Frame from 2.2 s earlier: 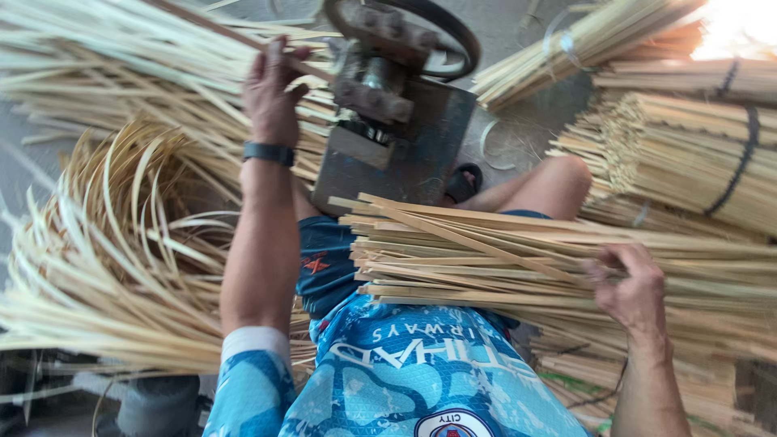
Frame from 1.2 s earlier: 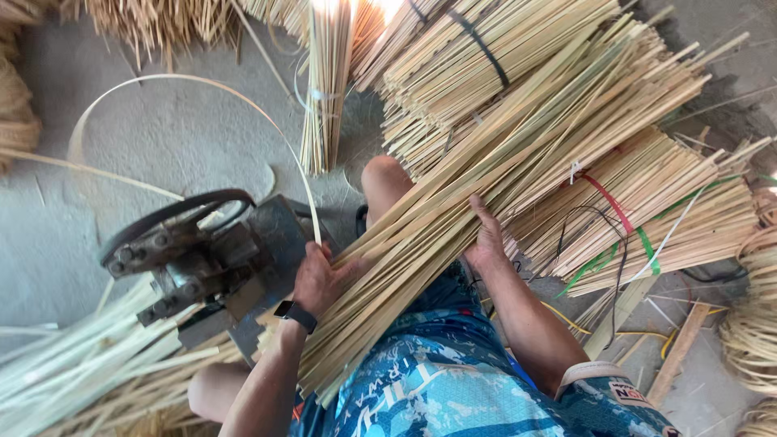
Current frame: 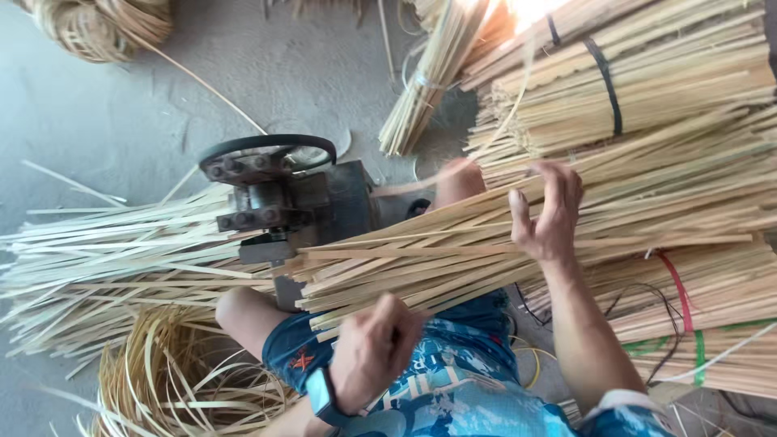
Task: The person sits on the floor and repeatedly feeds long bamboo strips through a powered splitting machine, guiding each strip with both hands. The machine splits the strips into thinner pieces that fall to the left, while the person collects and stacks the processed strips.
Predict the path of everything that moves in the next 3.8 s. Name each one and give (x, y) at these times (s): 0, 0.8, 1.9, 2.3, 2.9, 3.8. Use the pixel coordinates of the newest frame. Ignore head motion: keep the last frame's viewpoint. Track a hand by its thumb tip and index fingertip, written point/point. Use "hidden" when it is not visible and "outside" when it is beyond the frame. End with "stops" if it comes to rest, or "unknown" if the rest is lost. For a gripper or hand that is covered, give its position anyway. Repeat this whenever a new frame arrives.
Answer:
large loose bundle of flat bamboo strips: (534, 225) (502, 234) stops
flat bamboo strip: hidden (477, 207) (391, 186) (189, 246) (4, 309) (53, 240)
left hand: (417, 318)/(397, 330) (213, 330)/(211, 345) (174, 241)/(179, 241) (165, 242)/(177, 233) (155, 252)/(157, 242) (162, 250)/(165, 247)
right hand: (517, 193)/(533, 170) (461, 222)/(463, 218) (436, 177)/(447, 175) (440, 176)/(450, 170) (449, 231)/(447, 228) (383, 204)/(387, 190)

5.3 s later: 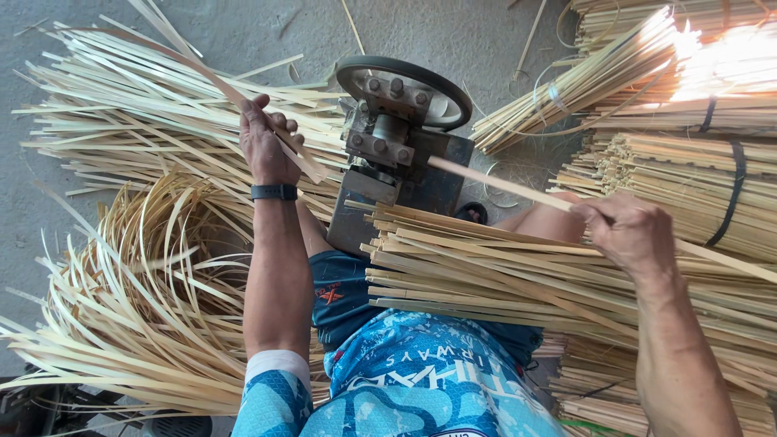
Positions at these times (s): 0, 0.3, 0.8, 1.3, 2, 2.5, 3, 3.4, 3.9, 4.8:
flat bamboo strip: (631, 227) (586, 197) (461, 171) (254, 94) hidden hidden hidden hidden hidden hidden
handful of thin split bamboo strips: (231, 95) (239, 90) (259, 78) (253, 88) outside outside (216, 152) (220, 122) (265, 111) (188, 120)
flat bamboo strip: hidden hidden hidden hidden hidden (639, 216) (616, 210) (533, 192) (433, 179) hidden
left hand: (244, 104)/(266, 101) (283, 104)/(290, 112) (294, 118)/(313, 108) (290, 106)/(310, 107) outside outside (218, 143)/(236, 130) (269, 131)/(278, 127) (299, 114)/(315, 118) (198, 116)/(219, 116)
right hand: (579, 206)/(577, 209) (527, 185)/(530, 182) (555, 187)/(570, 197) (536, 265)/(543, 257) (546, 275)/(542, 266) (603, 221)/(614, 210) (563, 212)/(571, 197) (542, 202)/(573, 208) (577, 207)/(600, 214) (590, 242)/(588, 231)

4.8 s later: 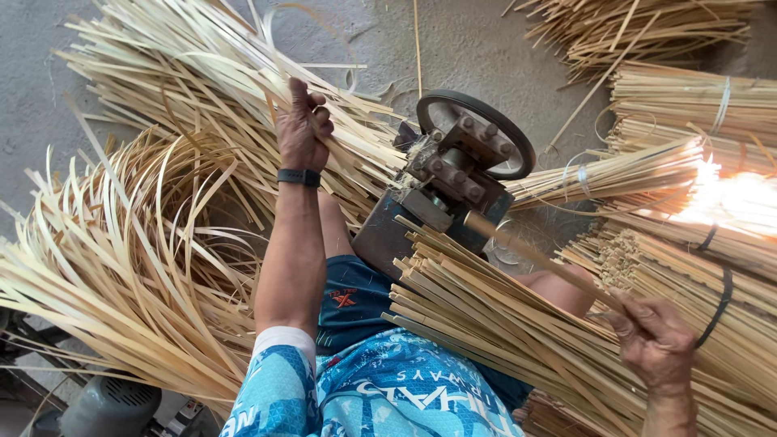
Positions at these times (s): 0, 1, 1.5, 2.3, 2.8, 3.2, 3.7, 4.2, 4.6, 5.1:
handful of thin split bamboo strips: (279, 85) (348, 107) (344, 100) (315, 84) (353, 92) (354, 97) (344, 96) (304, 89) (327, 93) (347, 96)
flat bamboo strip: (631, 312) (495, 215) (318, 75) hidden hidden hidden hidden hidden hidden hidden
flat bamboo strip: hidden hidden hidden (649, 303) (571, 255) (426, 159) (279, 38) hidden hidden hidden
flat bamboo strip: hidden hidden hidden hidden hidden hidden (610, 324) (665, 301) (603, 267) (391, 128)
left hand: (292, 84)/(307, 91) (377, 114)/(387, 122) (371, 111)/(383, 116) (336, 99)/(353, 107) (389, 116)/(395, 127) (381, 112)/(392, 118) (363, 102)/(373, 108) (322, 92)/(331, 103) (354, 114)/(353, 126) (376, 111)/(382, 120)
right hand: (615, 313)/(614, 301) (589, 275)/(594, 275) (551, 320)/(550, 304) (609, 288)/(611, 275) (573, 264)/(578, 258) (579, 276)/(590, 281) (564, 295)/(566, 294) (610, 278)/(617, 268) (552, 256)/(562, 240) (575, 271)/(586, 274)

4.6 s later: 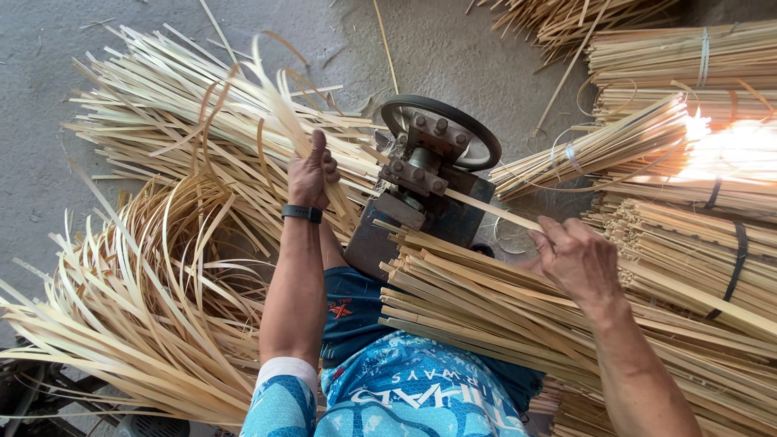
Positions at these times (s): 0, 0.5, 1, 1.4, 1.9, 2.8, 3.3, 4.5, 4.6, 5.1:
handful of thin split bamboo strips: (288, 119) (308, 119) (311, 120) (271, 120) (292, 114) (311, 120) (266, 118) (307, 119) (308, 120) (299, 114)
flat bamboo strip: (583, 243) (354, 142) (215, 68) hidden hidden hidden hidden hidden hidden hidden
flat bamboo strip: hidden hidden hidden (636, 282) (593, 261) (305, 113) hidden hidden hidden hidden
flat bamboo strip: hidden hidden hidden hidden hidden hidden (621, 285) (404, 171) (380, 159) (221, 73)
left hand: (315, 134)/(320, 145) (337, 128)/(346, 135) (335, 125)/(343, 131) (282, 118)/(305, 124) (320, 128)/(330, 131) (336, 126)/(346, 132) (283, 114)/(301, 118) (337, 129)/(347, 137) (338, 130)/(347, 135) (323, 123)/(335, 128)
right hand: (531, 240)/(540, 223) (559, 251)/(572, 252) (536, 280)/(535, 279) (605, 268)/(600, 267) (552, 246)/(557, 245) (549, 268)/(550, 263) (581, 276)/(576, 274) (568, 254)/(586, 259) (563, 259)/(584, 267) (547, 290)/(544, 288)

